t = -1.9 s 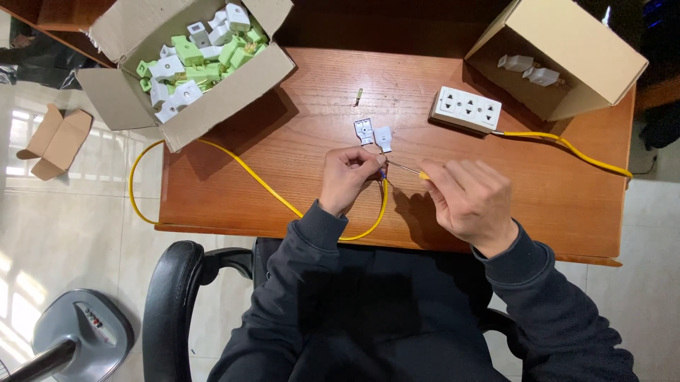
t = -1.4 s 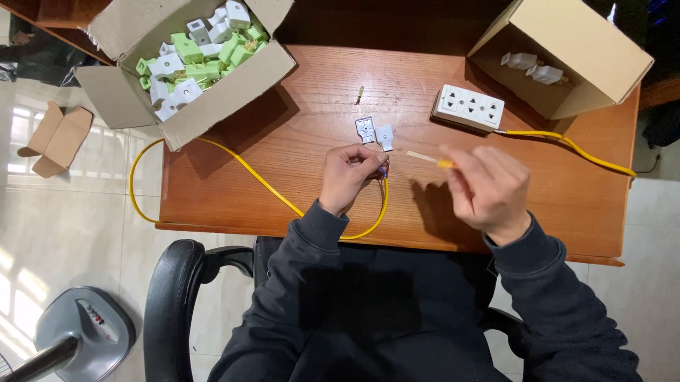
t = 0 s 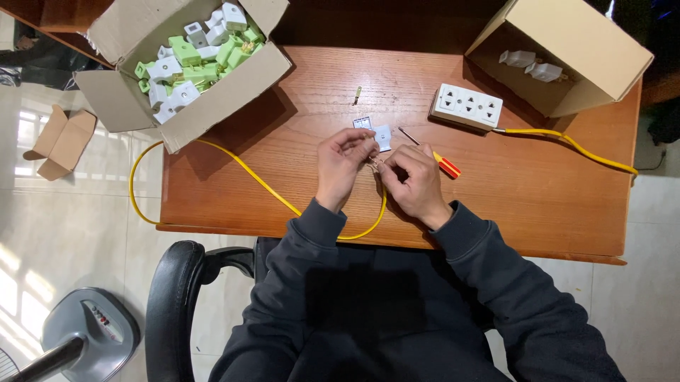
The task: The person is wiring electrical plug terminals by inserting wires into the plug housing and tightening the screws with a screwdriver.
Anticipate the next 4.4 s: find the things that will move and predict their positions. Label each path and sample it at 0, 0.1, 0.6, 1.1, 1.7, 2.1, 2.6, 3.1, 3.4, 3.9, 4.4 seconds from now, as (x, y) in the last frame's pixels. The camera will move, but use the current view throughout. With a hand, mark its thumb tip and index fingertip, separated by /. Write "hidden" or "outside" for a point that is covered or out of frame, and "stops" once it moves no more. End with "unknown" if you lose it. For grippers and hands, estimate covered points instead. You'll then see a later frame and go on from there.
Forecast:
yellow cable: (255, 176) (255, 176) (247, 169) (247, 169) (220, 189) (220, 172) (251, 179) (225, 169) stops
white plug base half: (362, 124) (362, 124) (362, 124) (362, 124) (362, 124) (362, 124) (362, 124) (351, 112) (344, 103) (351, 122) (360, 143)
brass plug pin: (373, 139) (370, 131) (367, 114) (365, 96) (364, 98) (364, 98) (364, 98) (366, 102) (367, 105) (369, 109) (380, 122)
left hand: (376, 139)/(375, 130) (373, 135)/(370, 125) (366, 97)/(361, 91) (368, 102)/(354, 92) (304, 204)/(313, 197) (316, 189)/(316, 187) (247, 173)/(246, 157) (321, 155)/(322, 143) (324, 155)/(321, 139) (361, 105)/(359, 75) (357, 146)/(345, 122)
right hand: (377, 163)/(386, 175) (378, 163)/(388, 174) (372, 165)/(386, 173) (374, 164)/(388, 174) (383, 168)/(388, 175) (334, 187)/(339, 186) (332, 178)/(327, 160) (359, 126)/(350, 98) (374, 123)/(370, 118) (367, 122)/(374, 105) (384, 126)/(384, 120)

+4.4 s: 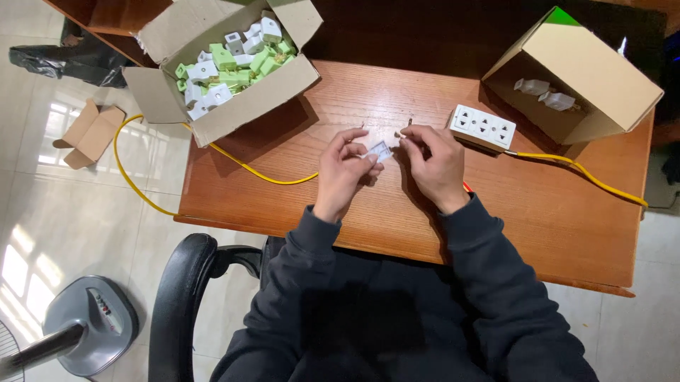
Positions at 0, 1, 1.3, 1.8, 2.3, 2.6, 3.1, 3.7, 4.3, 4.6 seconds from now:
white plug base half: (378, 153) (359, 177) (349, 170) stops
brass plug pin: (399, 135) (399, 177) (403, 182) (407, 180) (404, 179) (403, 181) (405, 181) (400, 179) (370, 173) (373, 177)
left hand: (375, 156)/(366, 132) (368, 178)/(367, 167) (389, 189)/(386, 180) (398, 178)/(391, 176) (401, 185)/(403, 180) (405, 188)/(405, 179) (403, 188)/(406, 181) (397, 187)/(398, 174) (370, 184)/(364, 170) (378, 189)/(371, 175)
right hand: (402, 139)/(403, 134) (406, 174)/(402, 168) (409, 179)/(406, 174) (414, 177)/(410, 171) (411, 177)/(407, 172) (409, 175)/(406, 173) (410, 173)/(407, 169) (407, 174)/(405, 170) (379, 193)/(379, 189) (378, 189)/(380, 185)

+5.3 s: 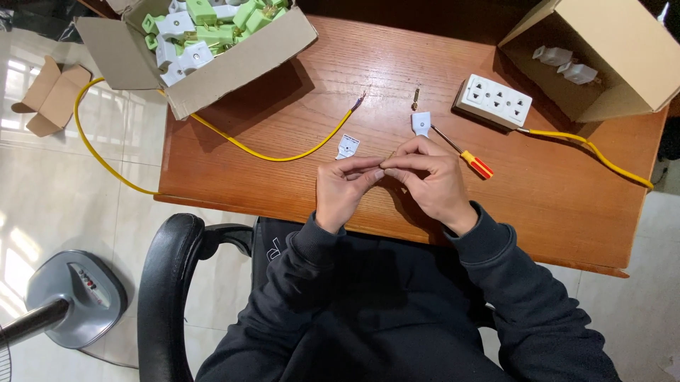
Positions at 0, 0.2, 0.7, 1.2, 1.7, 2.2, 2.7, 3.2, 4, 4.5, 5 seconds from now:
red and yellow screwdriver: (465, 155) (465, 155) (465, 155) (465, 155) (465, 155) (465, 155) (465, 155) (464, 155) (429, 171) (425, 169) (419, 167)
left hand: (388, 171)/(384, 155) (387, 170)/(382, 148) (388, 169)/(381, 147) (391, 166)/(380, 146) (391, 167)/(382, 147) (391, 168)/(386, 152) (397, 176)/(388, 149) (389, 170)/(381, 153) (379, 158)/(378, 149) (382, 161)/(386, 152) (386, 167)/(386, 154)
right hand: (384, 169)/(382, 167) (388, 164)/(387, 161) (388, 163)/(385, 164) (388, 162)/(387, 161) (389, 160)/(396, 154) (391, 164)/(397, 150) (393, 173)/(401, 149) (436, 152)/(438, 141) (434, 174)/(427, 172) (439, 168)/(424, 174) (416, 172)/(418, 157)

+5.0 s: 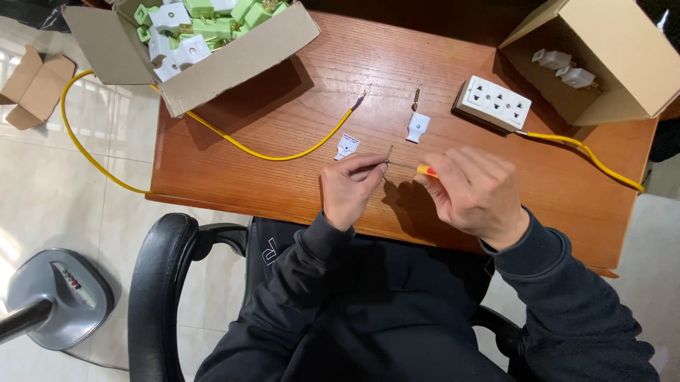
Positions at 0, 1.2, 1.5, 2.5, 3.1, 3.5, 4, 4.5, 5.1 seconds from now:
red and yellow screwdriver: (423, 170) (418, 173) (422, 172) (419, 171) (423, 170) (428, 177) (434, 179) (434, 184) (437, 159)
brass plug pin: (389, 154) (387, 152) (386, 152) (388, 152) (389, 159) (385, 156) (384, 154) (385, 157) (348, 147)
left hand: (385, 168)/(386, 154) (385, 167)/(383, 152) (386, 165)/(381, 151) (386, 167)/(381, 153) (383, 167)/(377, 158) (380, 166)/(371, 162) (381, 164)/(369, 163) (381, 164)/(367, 168) (344, 157)/(326, 162)
right hand: (418, 175)/(420, 159) (416, 181)/(438, 180) (422, 180)/(434, 174) (410, 174)/(435, 175) (420, 174)/(441, 173) (416, 192)/(440, 179) (430, 190)/(449, 178) (427, 193)/(445, 182) (425, 167)/(431, 155)

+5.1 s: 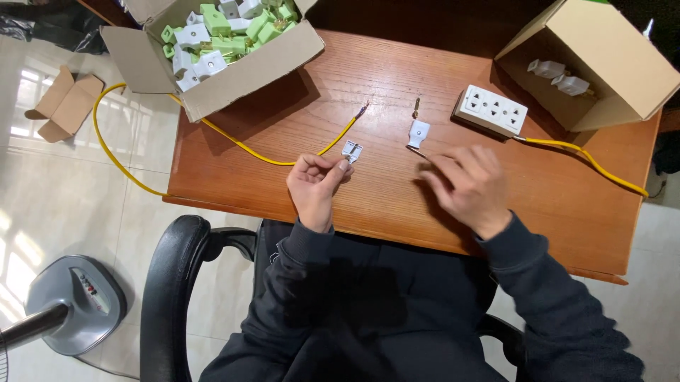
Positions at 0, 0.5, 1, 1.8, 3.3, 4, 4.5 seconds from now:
red and yellow screwdriver: (433, 160) (445, 187) stops
white plug base half: (352, 151) (352, 151) (363, 159) (379, 162) (379, 163) (372, 153) (373, 153)
brass plug pin: (352, 152) (364, 158) (387, 151) (383, 152) (380, 153) (377, 142) (376, 141)
left hand: (348, 161)/(331, 166) (357, 166)/(343, 165) (362, 166)/(357, 150) (375, 171)/(374, 156) (374, 168)/(379, 160) (371, 160)/(368, 141) (369, 167)/(365, 154)
right hand: (426, 171)/(431, 159) (369, 152)/(367, 149) (395, 144)/(393, 141) (387, 146)/(387, 144) (392, 142)/(390, 151) (413, 122)/(417, 101) (404, 119)/(406, 116)

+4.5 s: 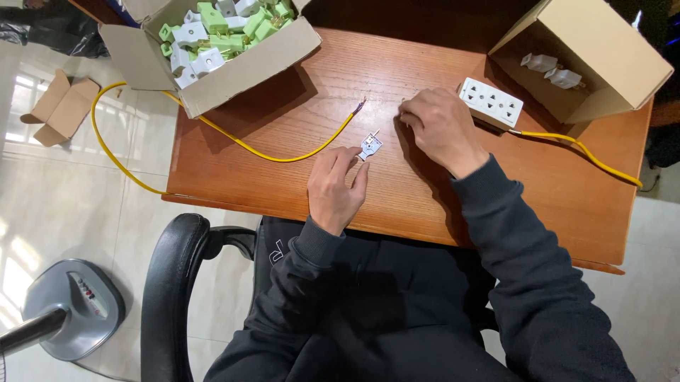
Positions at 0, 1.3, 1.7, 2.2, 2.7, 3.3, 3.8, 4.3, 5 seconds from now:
brass plug pin: (403, 103) (380, 154) (381, 145) (373, 142) (375, 141) hidden hidden (382, 141) (381, 141)
left hand: (366, 163)/(362, 149) (381, 158)/(376, 148) (370, 152)/(366, 144) (370, 154)/(366, 145) (366, 154)/(366, 146) (364, 153)/(372, 143) (365, 153)/(374, 145) (365, 152)/(371, 138) (370, 155)/(365, 138)
right hand: (400, 115)/(402, 112) (381, 154)/(380, 148) (383, 144)/(381, 141) (378, 140)/(377, 142) (378, 137)/(380, 142) (377, 137)/(377, 132) (376, 142)/(384, 131) (398, 121)/(403, 114) (421, 132)/(418, 105)

